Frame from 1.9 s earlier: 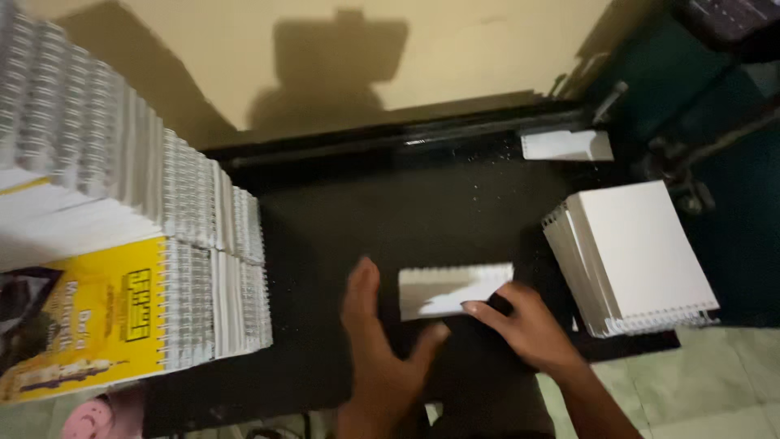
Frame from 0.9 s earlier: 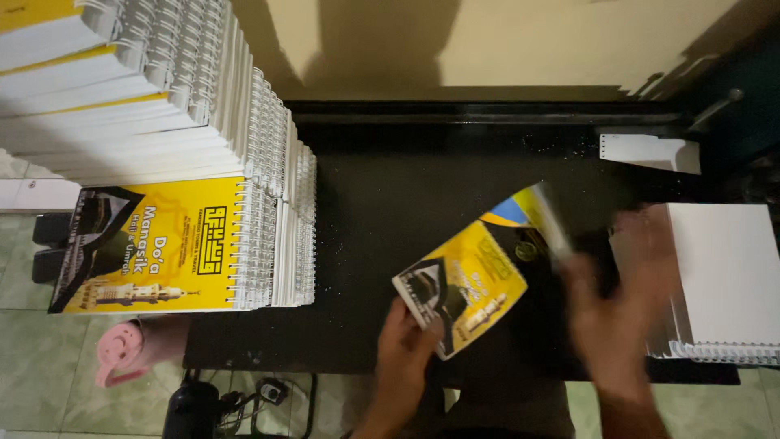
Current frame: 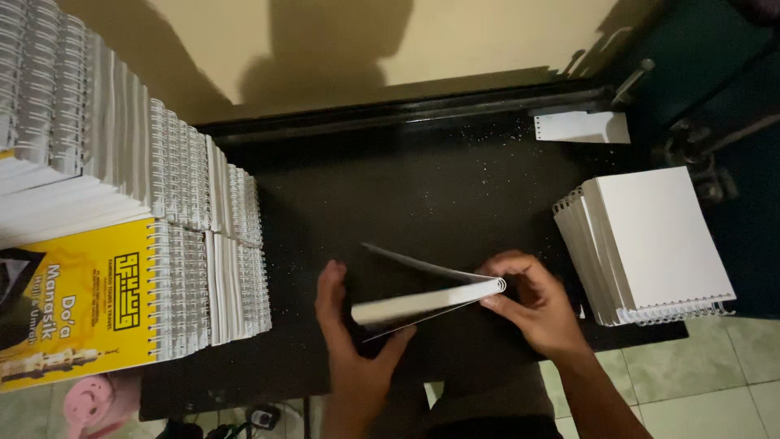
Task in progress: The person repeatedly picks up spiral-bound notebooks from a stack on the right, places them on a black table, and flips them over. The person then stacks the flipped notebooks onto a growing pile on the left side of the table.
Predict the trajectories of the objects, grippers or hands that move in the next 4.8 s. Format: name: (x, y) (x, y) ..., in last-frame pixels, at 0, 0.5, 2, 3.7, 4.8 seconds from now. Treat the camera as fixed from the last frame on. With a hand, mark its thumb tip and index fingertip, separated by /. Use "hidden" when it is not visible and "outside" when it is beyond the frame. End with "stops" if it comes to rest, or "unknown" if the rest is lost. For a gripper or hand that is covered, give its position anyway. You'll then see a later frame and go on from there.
spiral notebook with yellow cover: (427, 302) (426, 301) outside hidden (30, 350)
spiral notebook with yellow cover: (661, 239) (661, 239) (661, 239) (661, 239) (560, 266)
left hand: (409, 326)/(333, 272) (395, 318)/(387, 308) outside (336, 379)/(332, 365) (403, 381)/(418, 364)
right hand: (484, 301)/(490, 272) (483, 299)/(484, 283) (160, 357)/(134, 281) (609, 352)/(612, 339) (628, 333)/(623, 321)

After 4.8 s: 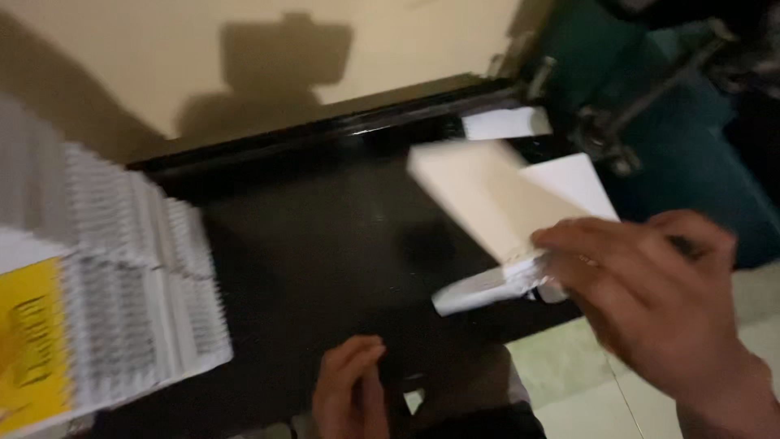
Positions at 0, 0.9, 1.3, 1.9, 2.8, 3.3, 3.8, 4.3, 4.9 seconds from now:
spiral notebook with yellow cover: (487, 226) (397, 317) (401, 327) (408, 332) (393, 270) (386, 272) (383, 217) (377, 186) (378, 183)
left hand: (371, 365)/(384, 347) (379, 341)/(372, 316) (412, 364)/(382, 286) (420, 346)/(404, 291) (370, 307)/(331, 276) (402, 337)/(346, 278) (384, 270)/(342, 216) (382, 229)/(334, 185) (379, 229)/(337, 184)
right hand: (551, 274)/(547, 266) (441, 328)/(416, 302) (445, 339)/(426, 306) (441, 334)/(420, 308) (422, 227)/(427, 204) (425, 291)/(421, 259) (409, 265)/(414, 209) (399, 225)/(412, 185) (402, 224)/(413, 181)

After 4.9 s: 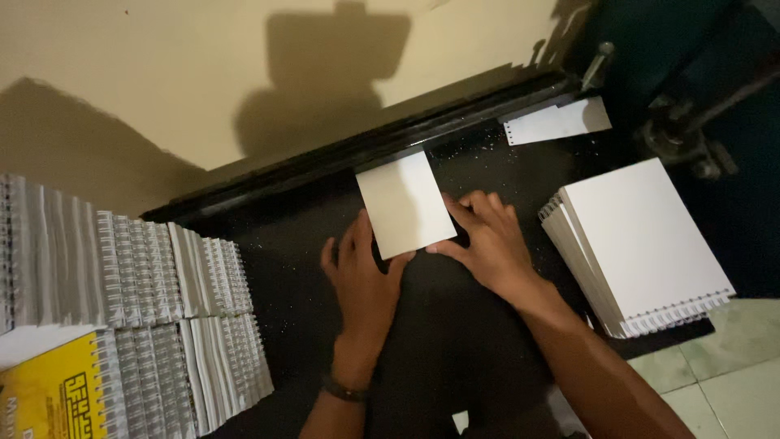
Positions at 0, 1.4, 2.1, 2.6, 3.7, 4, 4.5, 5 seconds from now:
spiral notebook with yellow cover: (406, 202) (403, 204) (403, 204) (401, 216) (445, 336) (417, 274) (411, 230) (400, 203)
left hand: (409, 253)/(361, 210) (409, 254)/(358, 213) (408, 255)/(359, 215) (402, 255)/(350, 224) (403, 354)/(398, 334) (397, 310)/(375, 275) (411, 291)/(370, 238) (399, 252)/(360, 211)
right hand: (433, 247)/(444, 198) (432, 246)/(441, 199) (435, 247)/(442, 198) (441, 245)/(448, 220) (490, 332)/(485, 298) (457, 287)/(455, 253) (443, 282)/(450, 225) (429, 248)/(439, 200)

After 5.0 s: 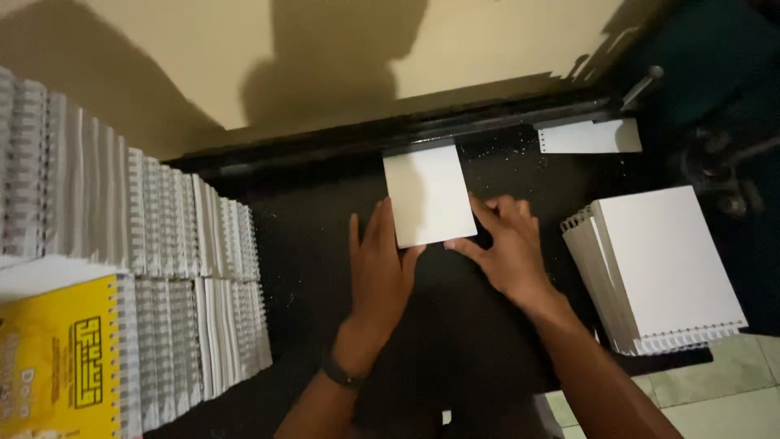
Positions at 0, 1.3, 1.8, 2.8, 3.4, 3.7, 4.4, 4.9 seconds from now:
spiral notebook with yellow cover: (429, 194) (492, 328) (484, 319) (430, 323) (440, 326) (433, 342) (456, 320) (451, 344)
left hand: (423, 244)/(389, 197) (452, 339)/(453, 321) (429, 341)/(426, 297) (418, 366)/(417, 334) (379, 368)/(351, 330) (404, 367)/(341, 313) (396, 377)/(375, 365) (388, 371)/(374, 360)
right hand: (450, 245)/(467, 198) (522, 320)/(517, 298) (508, 327)/(499, 299) (449, 343)/(473, 260) (502, 322)/(500, 293) (481, 338)/(468, 313) (495, 334)/(484, 307) (498, 341)/(491, 292)

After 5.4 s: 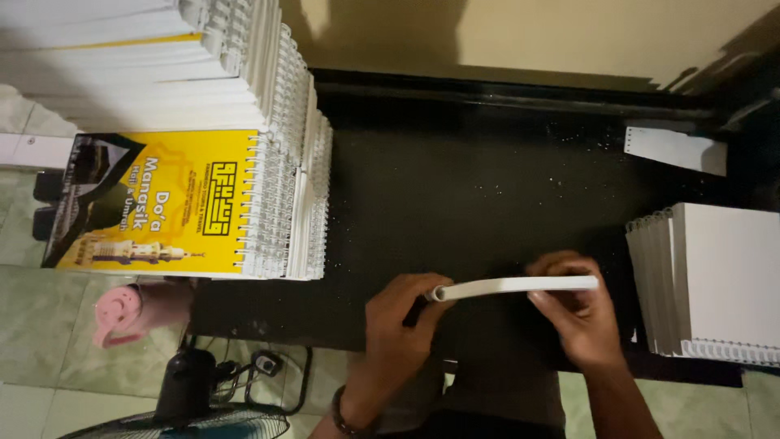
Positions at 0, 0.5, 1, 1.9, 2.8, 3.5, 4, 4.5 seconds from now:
spiral notebook with yellow cover: (514, 287) (476, 260) (156, 189) (167, 193) hidden hidden (129, 200) (129, 200)
spiral notebook with white pages: (743, 279) (743, 279) (743, 279) (743, 279) (743, 279) outside (497, 296) (480, 307)
left hand: (450, 296)/(450, 287) (376, 317)/(347, 267) outside (101, 260)/(32, 219) (395, 340)/(402, 325) (459, 363)/(470, 322) (489, 330)/(479, 286) (451, 327)/(441, 301)
right hand: (535, 293)/(552, 276) (540, 295)/(569, 230) (244, 312)/(239, 200) (216, 319)/(250, 198) (712, 357)/(727, 342) outside (539, 327)/(517, 290) (515, 329)/(498, 282)

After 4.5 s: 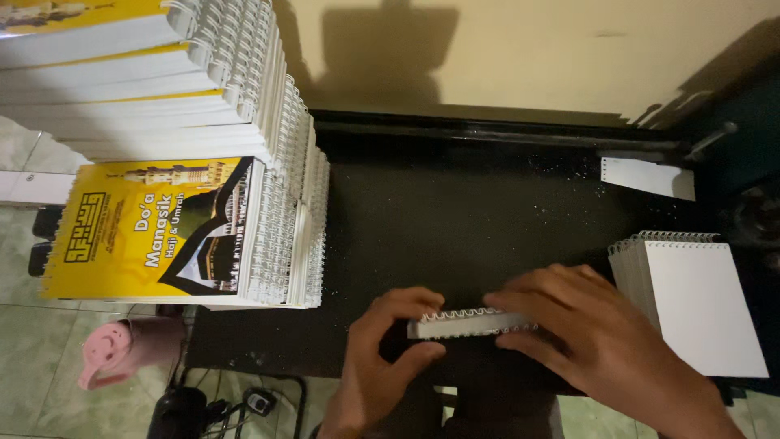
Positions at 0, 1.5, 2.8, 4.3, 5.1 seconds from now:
spiral notebook with white pages: (472, 324) (476, 277) (482, 190) stops
left hand: (445, 341)/(435, 317) (461, 334)/(418, 277) (476, 233)/(440, 173) (481, 232)/(447, 176) (482, 232)/(449, 179)
right hand: (503, 342)/(486, 298) (514, 303)/(523, 274) (496, 238)/(521, 194) stops

